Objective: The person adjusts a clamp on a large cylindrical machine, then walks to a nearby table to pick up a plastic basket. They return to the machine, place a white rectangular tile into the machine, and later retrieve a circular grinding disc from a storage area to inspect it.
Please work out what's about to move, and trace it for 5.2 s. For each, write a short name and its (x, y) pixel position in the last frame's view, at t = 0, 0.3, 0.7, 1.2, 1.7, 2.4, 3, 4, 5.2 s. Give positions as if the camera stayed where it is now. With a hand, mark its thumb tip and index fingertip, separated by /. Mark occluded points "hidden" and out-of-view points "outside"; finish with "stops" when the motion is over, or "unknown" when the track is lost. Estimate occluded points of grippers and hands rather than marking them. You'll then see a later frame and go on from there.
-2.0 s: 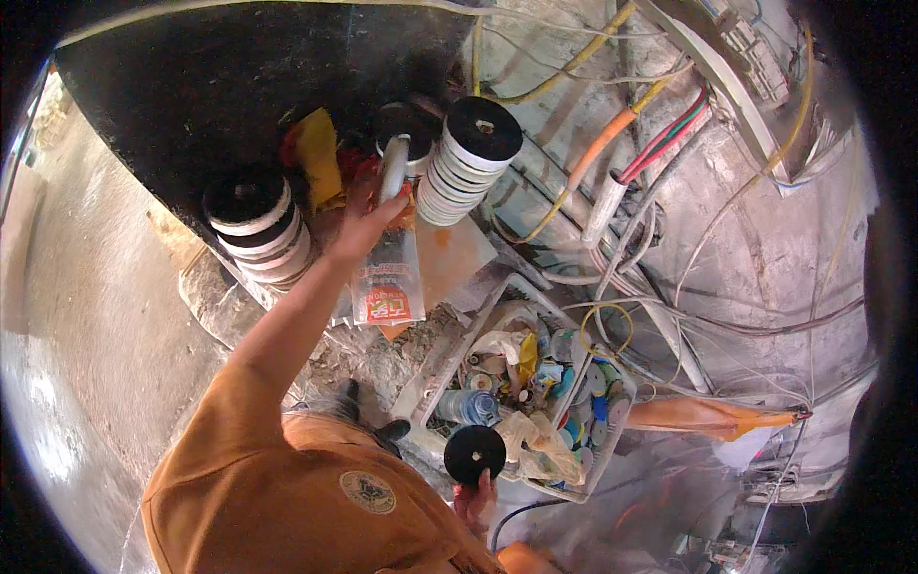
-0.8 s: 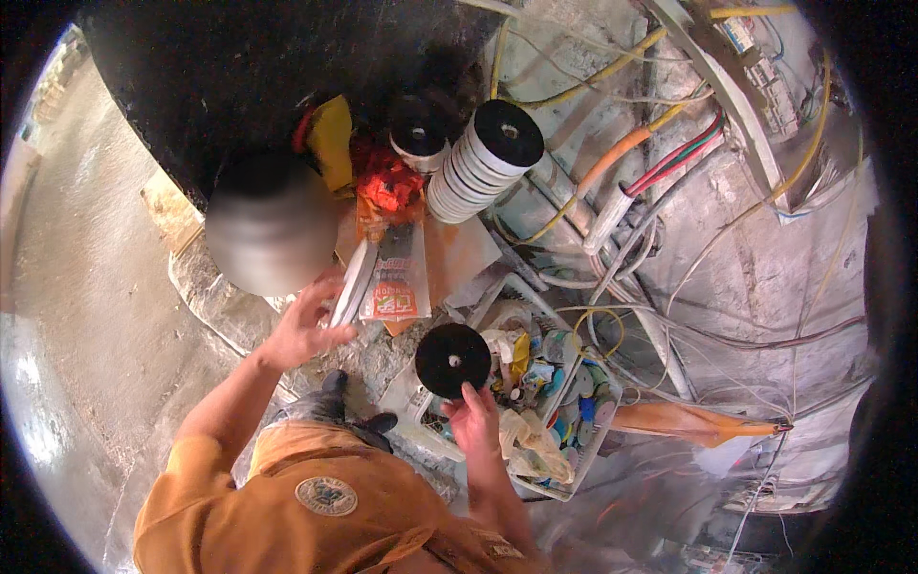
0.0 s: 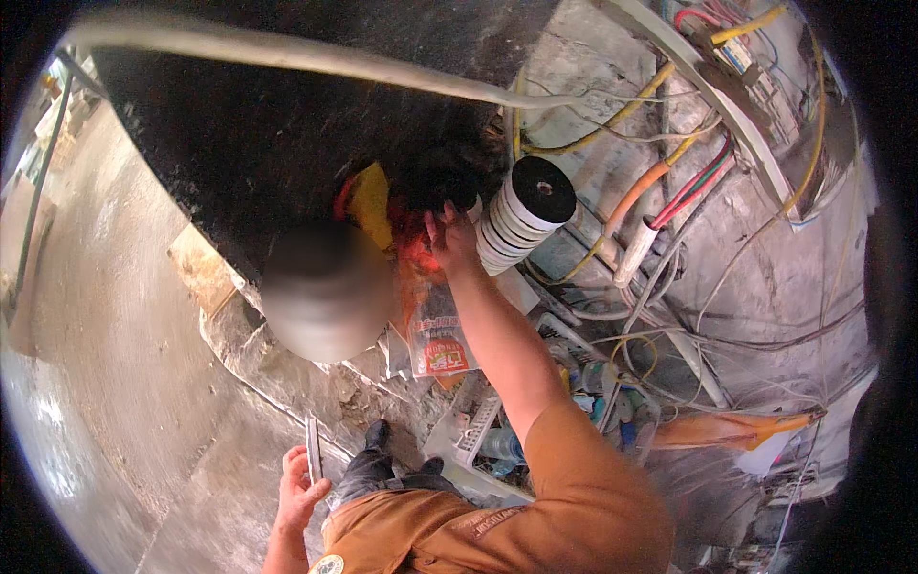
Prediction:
white backing disc with black face: (313, 451) (317, 452) (380, 455) (505, 491) (549, 503) (552, 517) (536, 532) (549, 538) (618, 516)
grid-patterned polishing pad: hidden hidden hidden hidden hidden (607, 427) (613, 428) (608, 416) (653, 493)
beige plastic bag: (583, 477) (583, 477) (583, 477) (583, 477) (576, 476) (565, 470) stops
left hand: (330, 484)/(321, 459) (322, 473)/(311, 447) (373, 475)/(368, 444) (508, 475)/(504, 473) (560, 490)/(553, 482) (556, 522)/(548, 505) (543, 541)/(525, 523) (558, 544)/(538, 528) (611, 523)/(617, 510)
right hand: (457, 208)/(452, 202) (442, 202)/(439, 199) (506, 448)/(502, 438) (590, 518)/(589, 514) (572, 459)/(573, 450) (602, 428)/(599, 430) (608, 437)/(608, 439) (600, 419)/(599, 414) (656, 501)/(652, 494)

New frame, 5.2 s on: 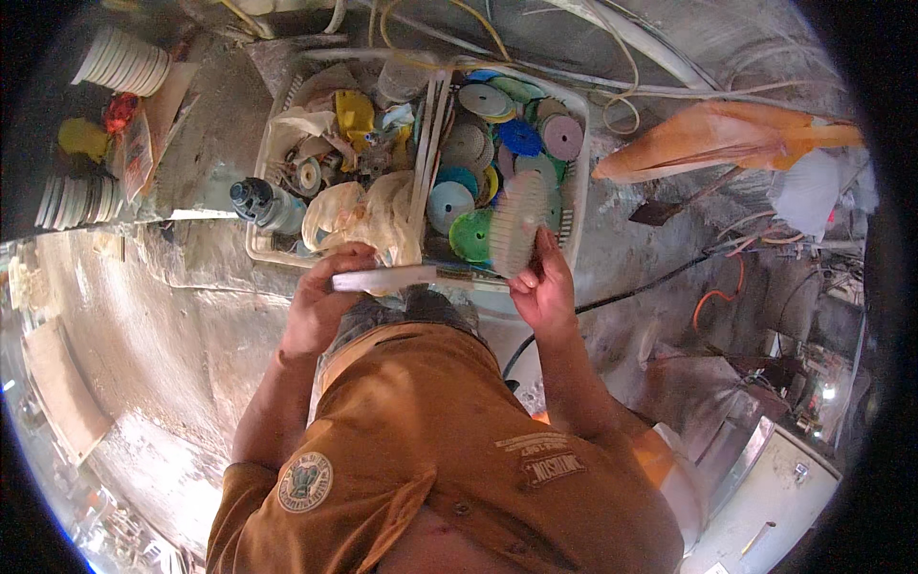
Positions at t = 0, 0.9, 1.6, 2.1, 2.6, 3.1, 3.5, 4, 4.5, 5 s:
white backing disc with black face: (383, 278) (357, 297) (377, 274) (405, 284) (335, 306) (219, 377) (193, 439) (184, 480) (238, 542) outside
grid-patterned polishing pad: (519, 222) (410, 287) (415, 281) (420, 291) (340, 312) (218, 381) (190, 443) (182, 485) (241, 547) outside
left hand: (362, 293)/(369, 264) (348, 281)/(345, 244) (344, 252)/(381, 241) (390, 297)/(387, 251) (279, 318)/(300, 283) (205, 391)/(206, 369) (187, 452)/(188, 440) (184, 490)/(188, 486) (242, 557)/(247, 548) outside
right hand: (536, 239)/(523, 225) (444, 259)/(410, 253) (455, 262)/(441, 247) (460, 265)/(443, 251) (373, 278)/(370, 259) (225, 348)/(219, 324) (166, 413)/(178, 413) (165, 475)/(172, 466) (239, 538)/(239, 536) outside

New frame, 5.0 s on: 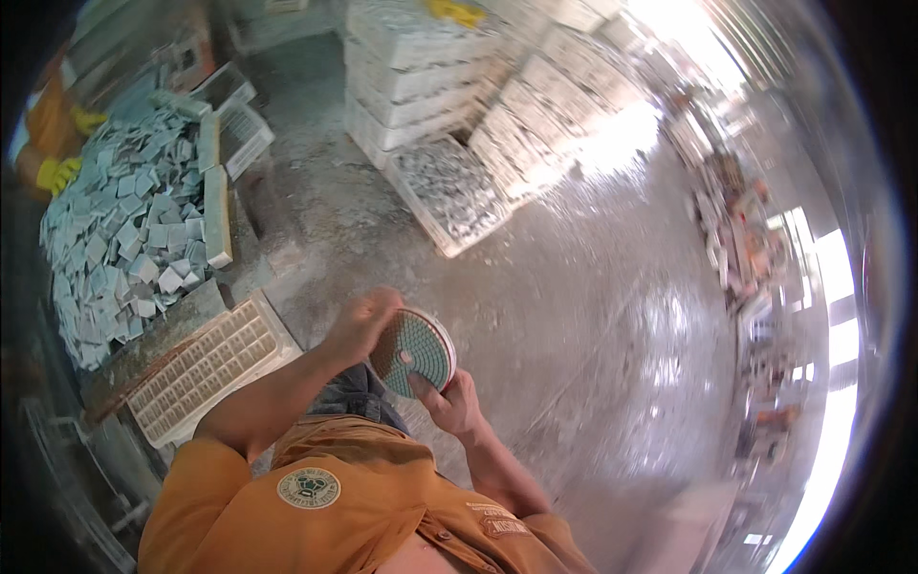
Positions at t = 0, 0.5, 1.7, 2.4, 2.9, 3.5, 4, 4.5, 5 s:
white backing disc with black face: (417, 350) (367, 126) outside outside outside outside outside outside outside
grid-patterned polishing pad: (409, 354) (363, 129) outside outside hidden hidden hidden hidden hidden
left hand: (396, 303)/(400, 315) (344, 96)/(347, 114) outside outside outside outside outside outside outside
right hand: (413, 382)/(413, 369) (372, 129)/(374, 133) outside outside outside outside outside outside outside

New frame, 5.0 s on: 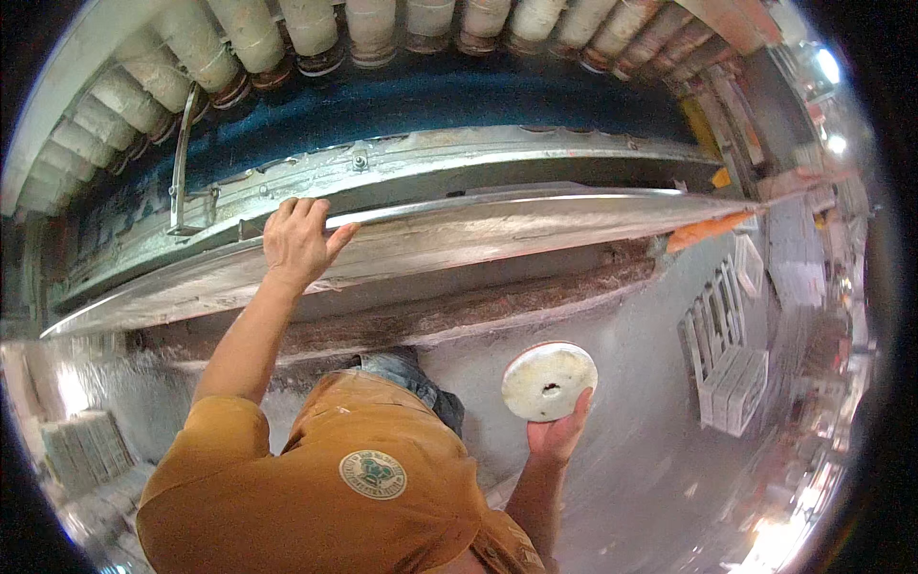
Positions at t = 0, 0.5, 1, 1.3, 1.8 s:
white backing disc with black face: (549, 383) (529, 194) (404, 138) (335, 123) (300, 93)
left hand: (358, 225)/(327, 208) (349, 215)/(316, 192) (200, 148)/(186, 149) stops
right hand: (591, 388)/(571, 360) (564, 186)/(543, 166) (426, 109)/(416, 114) (351, 94)/(340, 108) (318, 71)/(303, 75)

